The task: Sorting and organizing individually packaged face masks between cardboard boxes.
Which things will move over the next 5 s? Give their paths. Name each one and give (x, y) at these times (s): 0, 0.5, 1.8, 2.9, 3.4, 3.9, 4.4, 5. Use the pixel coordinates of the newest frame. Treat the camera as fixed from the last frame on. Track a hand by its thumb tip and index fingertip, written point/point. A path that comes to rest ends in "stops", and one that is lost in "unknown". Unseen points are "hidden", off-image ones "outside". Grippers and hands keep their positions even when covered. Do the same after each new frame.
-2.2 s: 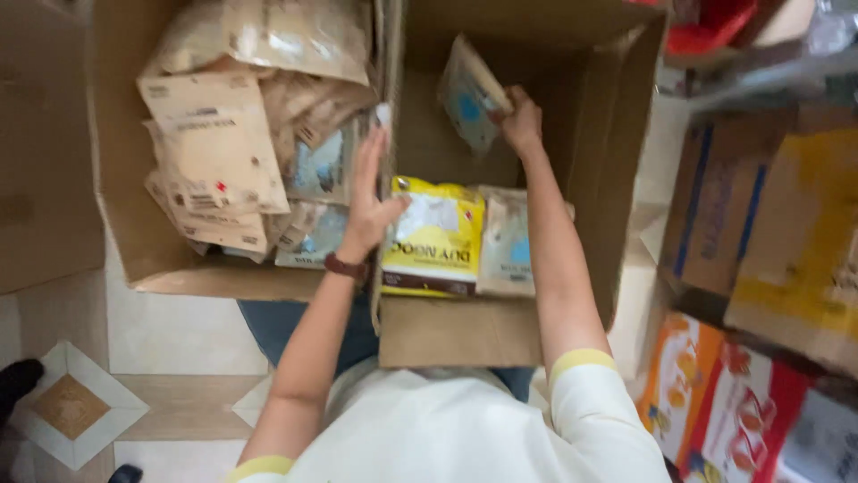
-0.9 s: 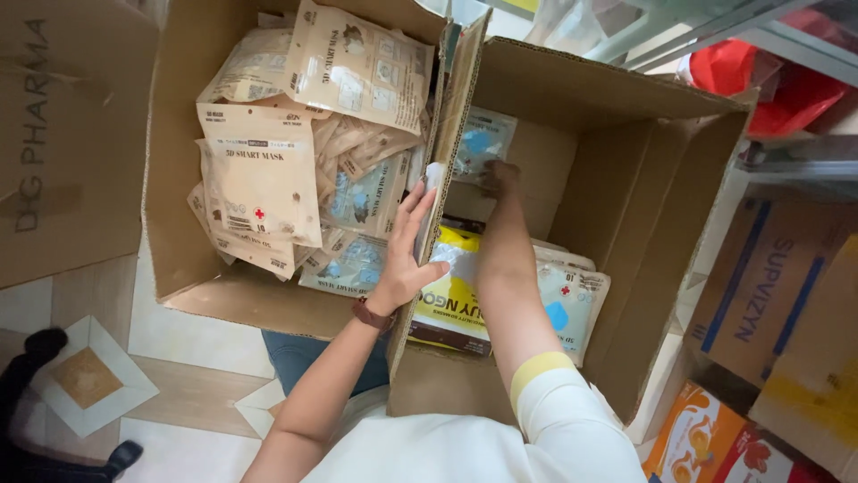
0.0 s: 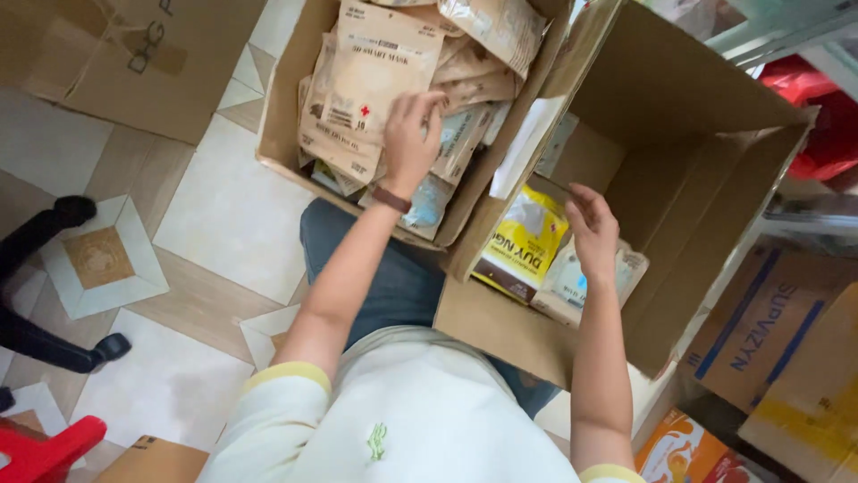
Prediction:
beige mask pack with blue heart: (457, 141) (451, 132) (636, 203) (531, 132) (534, 119) stops
beige mask pack with blue heart: hidden hidden (429, 128) (429, 128) (429, 128) (429, 128) (442, 126) (453, 108)
left hand: (436, 110)/(439, 94) (449, 133)/(450, 106) (547, 223)/(555, 180) (529, 157)/(539, 102) (526, 157)/(536, 104) (531, 159)/(534, 104) (429, 147)/(447, 128) (417, 128)/(424, 118)
right hand: (569, 204)/(574, 186) (579, 254)/(578, 244) (622, 255)/(627, 242) (532, 157)/(530, 162) (521, 141)/(534, 135) (537, 180)/(541, 152) (556, 262)/(552, 247) (557, 261)/(551, 250)

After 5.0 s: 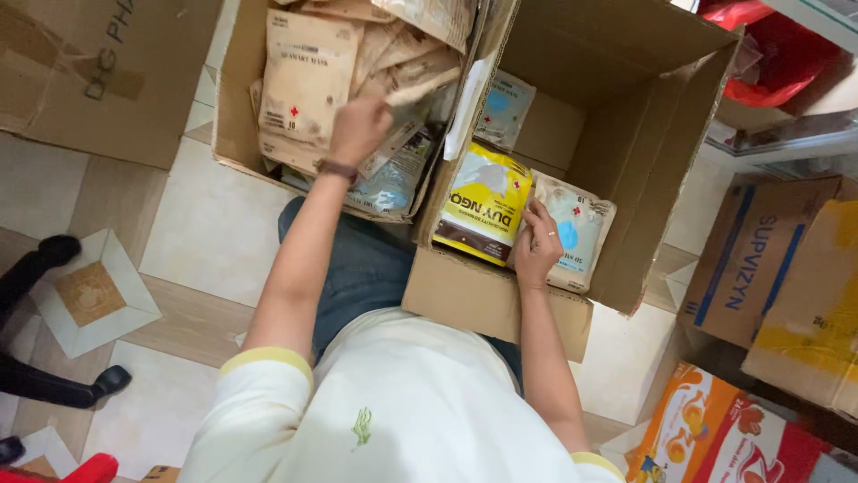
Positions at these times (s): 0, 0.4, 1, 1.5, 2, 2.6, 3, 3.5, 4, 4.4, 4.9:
beige mask pack with blue heart: (418, 89) (431, 90) (506, 202) (628, 138) (561, 91) (543, 105) (512, 90) (506, 104) (516, 87) stops
beige mask pack with blue heart: hidden hidden (382, 136) (382, 136) (382, 136) (382, 136) (382, 136) (382, 136) (382, 136) (408, 124) (406, 106)
left hand: (386, 110)/(392, 101) (331, 109)/(338, 81) (473, 192)/(476, 147) (503, 128)/(495, 87) (478, 142)/(481, 70) (472, 135)/(477, 65) (475, 134)/(479, 64) (474, 131)/(479, 63) (478, 127)/(470, 64) (407, 138)/(405, 135) (391, 120)/(391, 111)
right hand: (533, 225)/(525, 213) (512, 215)/(513, 201) (518, 234)/(529, 206) (626, 195)/(626, 182) (579, 113)/(586, 106) (570, 110)/(567, 111) (505, 112)/(501, 138) (495, 137)/(501, 134) (509, 123)/(512, 103) (544, 204)/(543, 194) (547, 204)/(542, 199)

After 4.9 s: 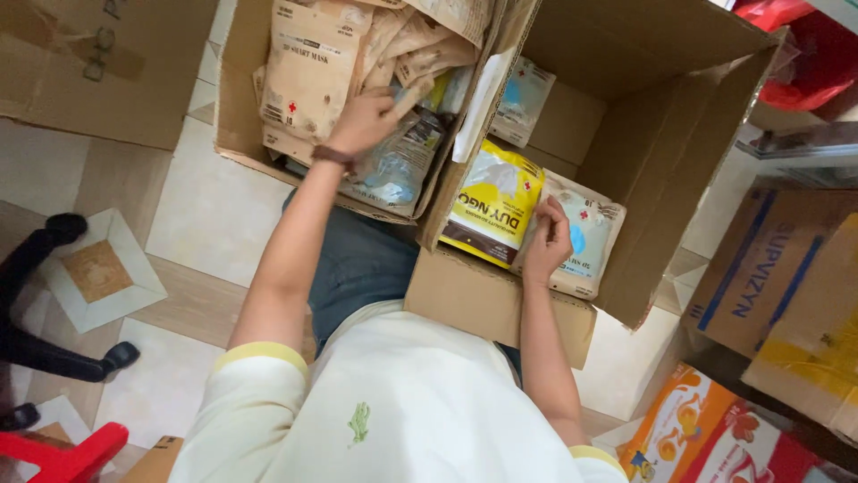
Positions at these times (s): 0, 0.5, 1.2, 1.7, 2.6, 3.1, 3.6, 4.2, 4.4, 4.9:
beige mask pack with blue heart: (406, 103) (386, 100) (526, 161) (590, 106) (527, 82) stops
beige mask pack with blue heart: hidden hidden (381, 125) (381, 125) (381, 125) (394, 119) (406, 113) (407, 97) (403, 99) (405, 79)
left hand: (391, 118)/(392, 108) (314, 86)/(328, 80) (467, 141)/(482, 141) (486, 152)/(498, 103) (483, 146)/(495, 99) (429, 85)/(425, 63) (387, 128)/(379, 130) (394, 117)/(390, 119) (388, 111)/(381, 113) (372, 72)/(368, 63)
right hand: (547, 213)/(542, 207) (543, 211)/(538, 206) (544, 210)/(538, 196) (590, 131)/(589, 134) (530, 125)/(527, 119) (556, 194)/(556, 181) (559, 216)/(557, 199) stops

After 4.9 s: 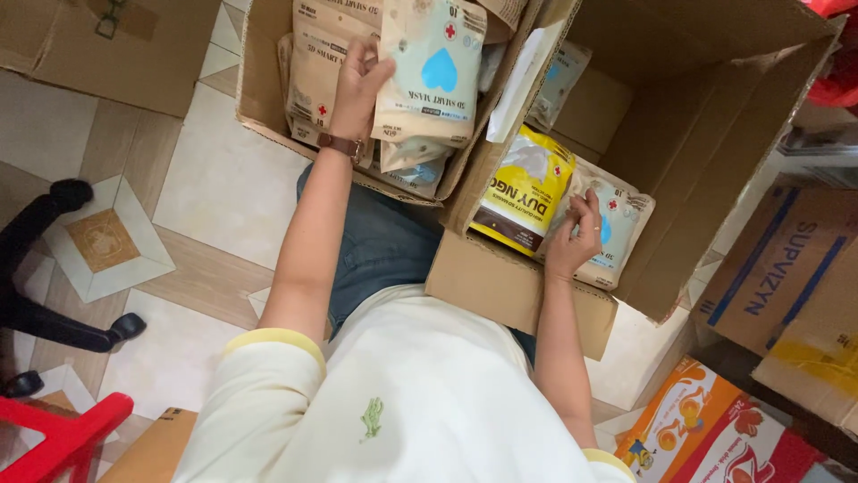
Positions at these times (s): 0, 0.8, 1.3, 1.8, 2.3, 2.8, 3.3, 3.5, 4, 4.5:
beige mask pack with blue heart: (430, 70) (402, 53) (392, 106) (515, 142) (546, 151) (514, 157) (511, 169) (507, 208) (505, 232) (520, 213)
beige mask pack with blue heart: (413, 150) (406, 125) (407, 117) (408, 106) stops
left hand: (395, 61)/(391, 51) (366, 65)/(366, 63) (410, 111)/(449, 101) (460, 126)/(463, 101) (507, 162)/(463, 98) (484, 185)/(438, 104) (456, 172)/(400, 82) (471, 205)/(442, 93) (461, 265)/(448, 271) (473, 243)/(485, 211)
right hand: (577, 212)/(573, 201) (573, 215)/(570, 201) (570, 213)/(567, 200) (528, 217)/(554, 195) (537, 212)/(541, 194) (529, 222)/(534, 192) (527, 221)/(535, 202) (528, 229)/(533, 210) (538, 242)/(550, 227) (560, 208)/(603, 190)

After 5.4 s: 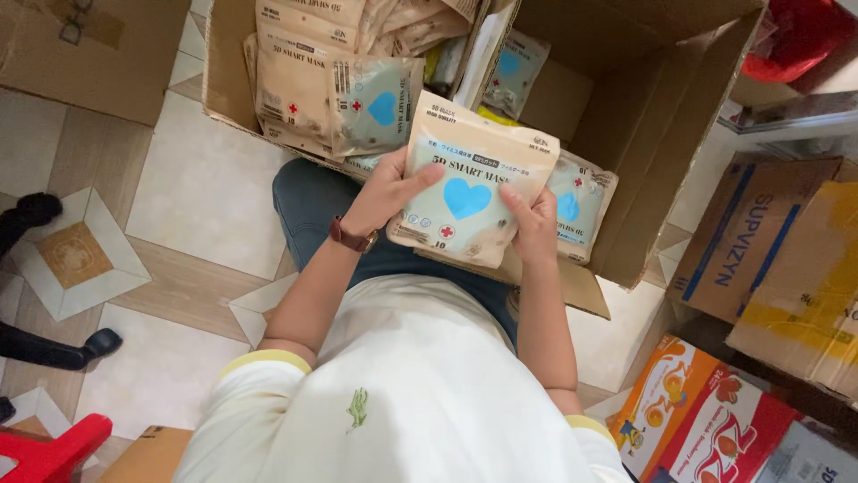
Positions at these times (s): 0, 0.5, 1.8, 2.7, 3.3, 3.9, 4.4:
beige mask pack with blue heart: (472, 184) (460, 199) (451, 162) (462, 181) (476, 181) (478, 187) (474, 177)
left hand: (438, 170)/(447, 157) (423, 153)/(440, 158) (397, 113)/(413, 115) (431, 166)/(434, 132) (407, 137)/(413, 108) (434, 165)/(430, 126) (441, 179)/(444, 158)
right hand: (508, 190)/(504, 178) (503, 188)/(497, 180) (516, 215)/(491, 195) (483, 223)/(482, 206) (499, 219)/(498, 198) (496, 220)/(497, 199) (497, 210)/(493, 190)

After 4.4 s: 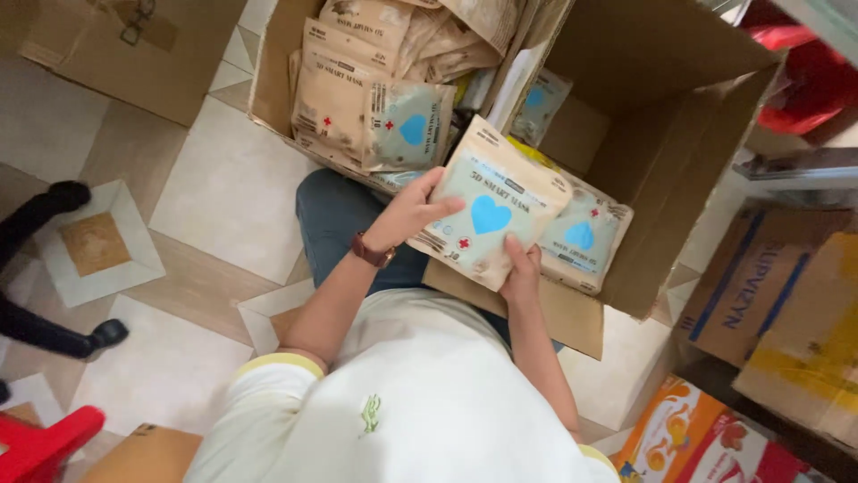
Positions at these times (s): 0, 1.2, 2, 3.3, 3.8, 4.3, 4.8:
beige mask pack with blue heart: (492, 204) (275, 69) (398, 116) (470, 172) (493, 170) (476, 182) (460, 179)
left hand: (463, 203)/(466, 184) (263, 108)/(216, 80) (378, 123)/(363, 106) (430, 174)/(418, 131) (434, 202)/(429, 197) (428, 180)/(434, 173) (419, 174)/(423, 168)
right hand: (511, 238)/(508, 219) (502, 206)/(501, 194) (491, 214)/(487, 202) (495, 205)/(493, 201) (522, 200)/(522, 183) (509, 199)/(509, 185) (581, 189)/(562, 198)

